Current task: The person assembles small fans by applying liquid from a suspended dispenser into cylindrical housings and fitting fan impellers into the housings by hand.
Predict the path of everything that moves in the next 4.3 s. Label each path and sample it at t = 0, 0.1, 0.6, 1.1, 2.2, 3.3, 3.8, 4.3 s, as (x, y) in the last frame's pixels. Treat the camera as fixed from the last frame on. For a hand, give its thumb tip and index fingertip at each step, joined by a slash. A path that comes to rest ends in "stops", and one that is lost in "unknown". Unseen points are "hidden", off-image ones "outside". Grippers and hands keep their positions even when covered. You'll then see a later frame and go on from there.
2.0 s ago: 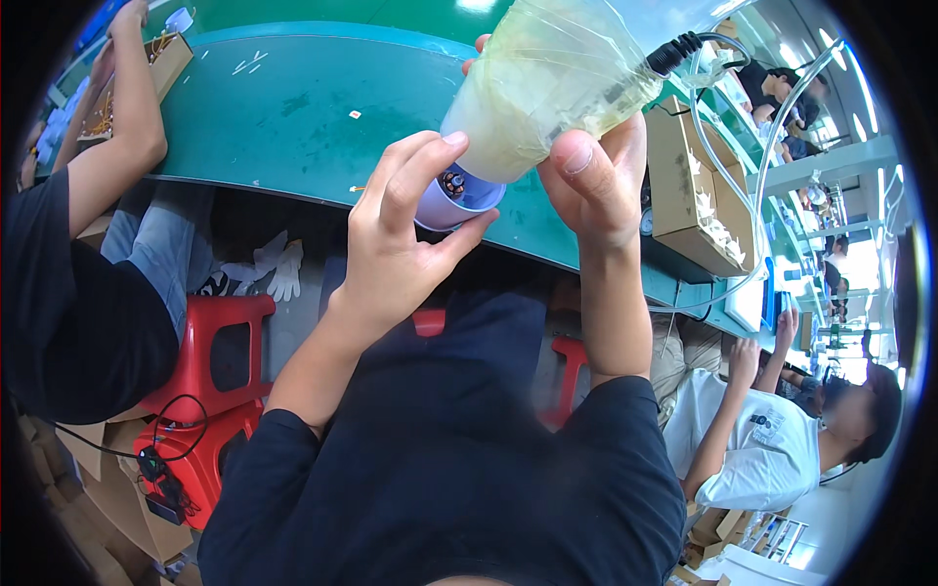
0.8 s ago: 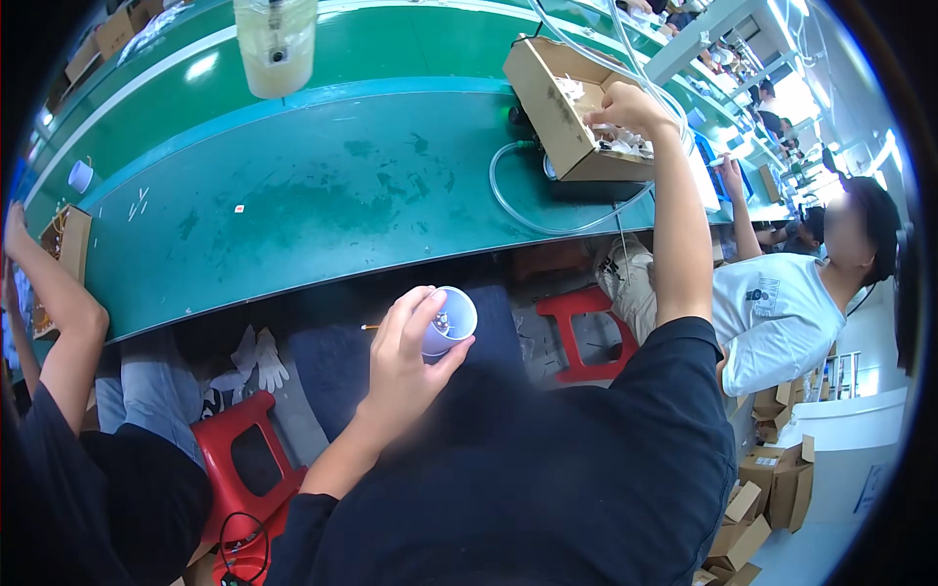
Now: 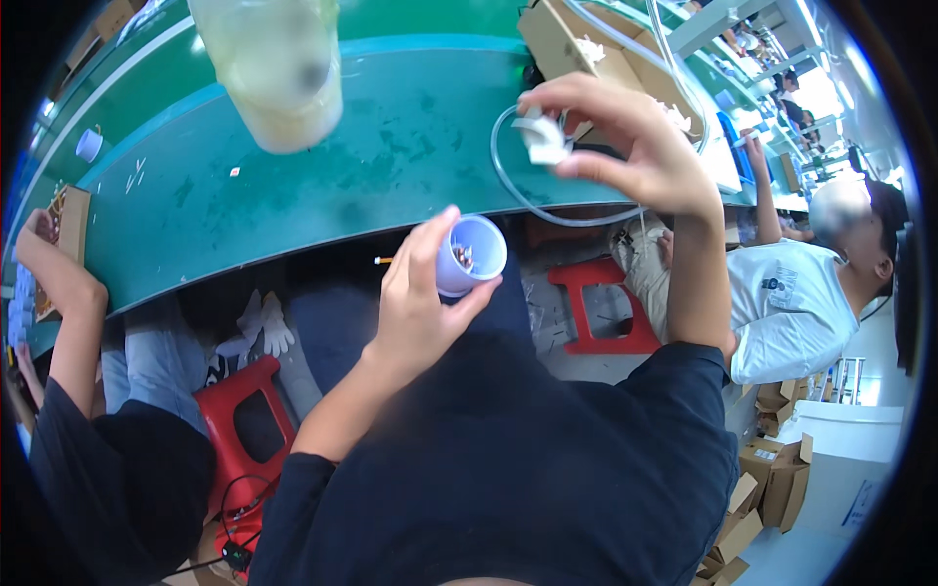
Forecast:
lavender cylindrical fan housing: (467, 253) (455, 244) (445, 251) (450, 249) (443, 20) (403, 41) stops
white fan impeller: (542, 136) (502, 206) (463, 243) (462, 244) (449, 17) (412, 37) stops
left hand: (492, 281)/(455, 212) (485, 271)/(430, 198) (487, 269)/(400, 189) (486, 272)/(418, 194) (443, 302)/(435, 265) unknown
right hand: (568, 159)/(537, 100) (531, 221)/(492, 158) (492, 266)/(448, 218) (491, 254)/(484, 228) (440, 35)/outside (401, 59)/(421, 26) (400, 62)/(424, 34) (402, 67)/(418, 29)

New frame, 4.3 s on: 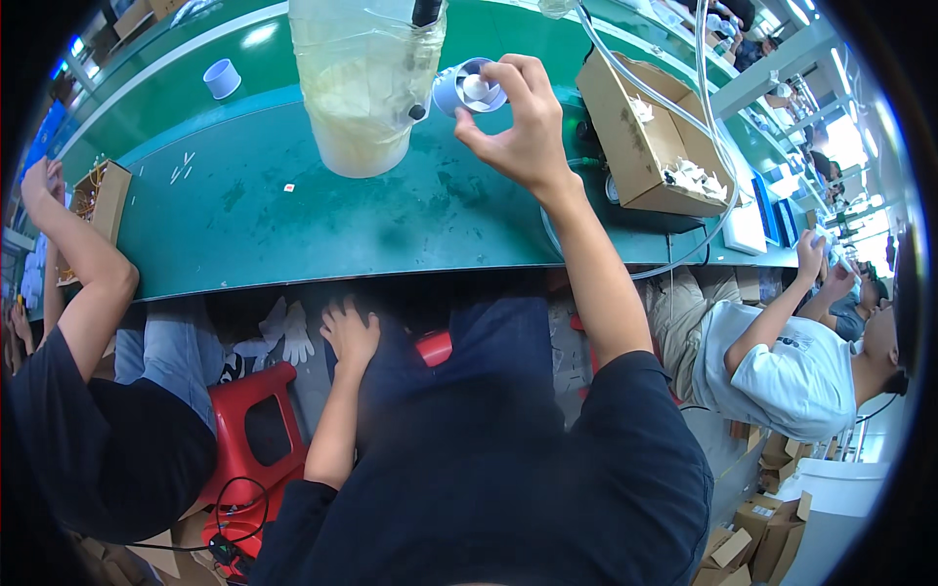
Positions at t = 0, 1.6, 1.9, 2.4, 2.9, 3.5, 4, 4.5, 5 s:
lavender cylindrical fan housing: (471, 89) (473, 95) (475, 96) (475, 93) (473, 85) hidden hidden hidden (475, 48)
lavender cylindrical fan housing: (221, 79) (221, 79) (221, 79) (221, 79) (221, 79) (221, 79) (310, 45) (392, 102) (378, 285)
right hand: (465, 112)/(485, 76) (470, 122)/(494, 87) (469, 125)/(480, 91) (472, 120)/(484, 88) (470, 112)/(483, 78) (456, 42)/(474, 14) (350, 62)/(364, 18) (473, 132)/(490, 59) (425, 233)/(458, 93)

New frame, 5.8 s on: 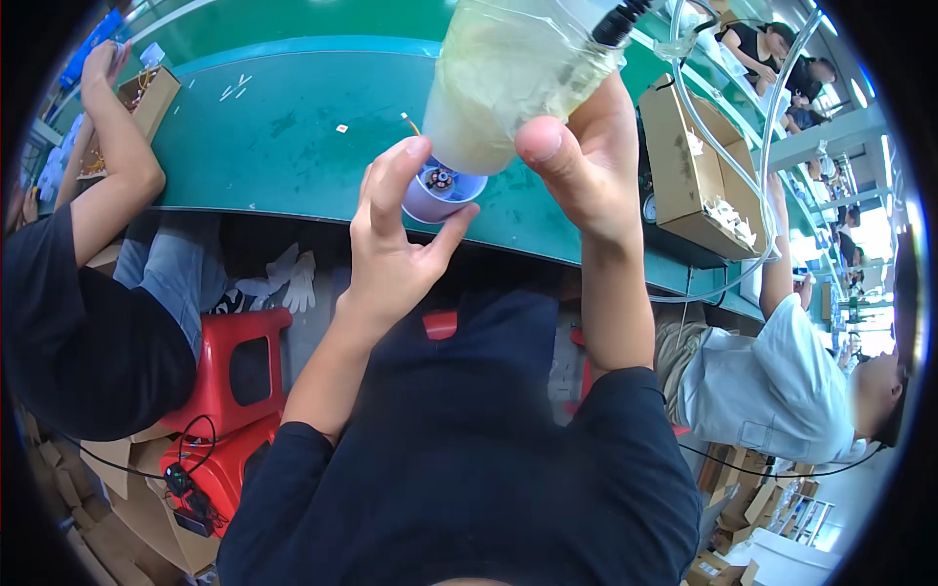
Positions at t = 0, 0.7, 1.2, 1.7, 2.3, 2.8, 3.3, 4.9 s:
translucent yellowish liquid dispenser: (513, 76) (534, 87) (535, 92) (533, 55) stops
lavender cylindrical fan housing: (443, 190) (458, 200) (458, 203) (469, 205) (508, 279) (509, 280) (515, 278) (545, 259)
white fan impeller: hidden hidden hidden hidden hidden hidden (717, 179) (557, 255)
left hand: (466, 210)/(412, 134) (486, 223)/(444, 152) (485, 224)/(445, 154) (470, 241)/(413, 174) (506, 306)/(490, 247) (506, 305)/(490, 246) (511, 304)/(498, 245) (543, 289)/(543, 224)
right hand: (529, 145)/(531, 28) (578, 160)/(544, 30) (574, 168)/(530, 27) (592, 120)/(614, 43) (740, 187)/(736, 182) (726, 189)/(735, 188) (730, 174)/(738, 165) (576, 269)/(559, 229)

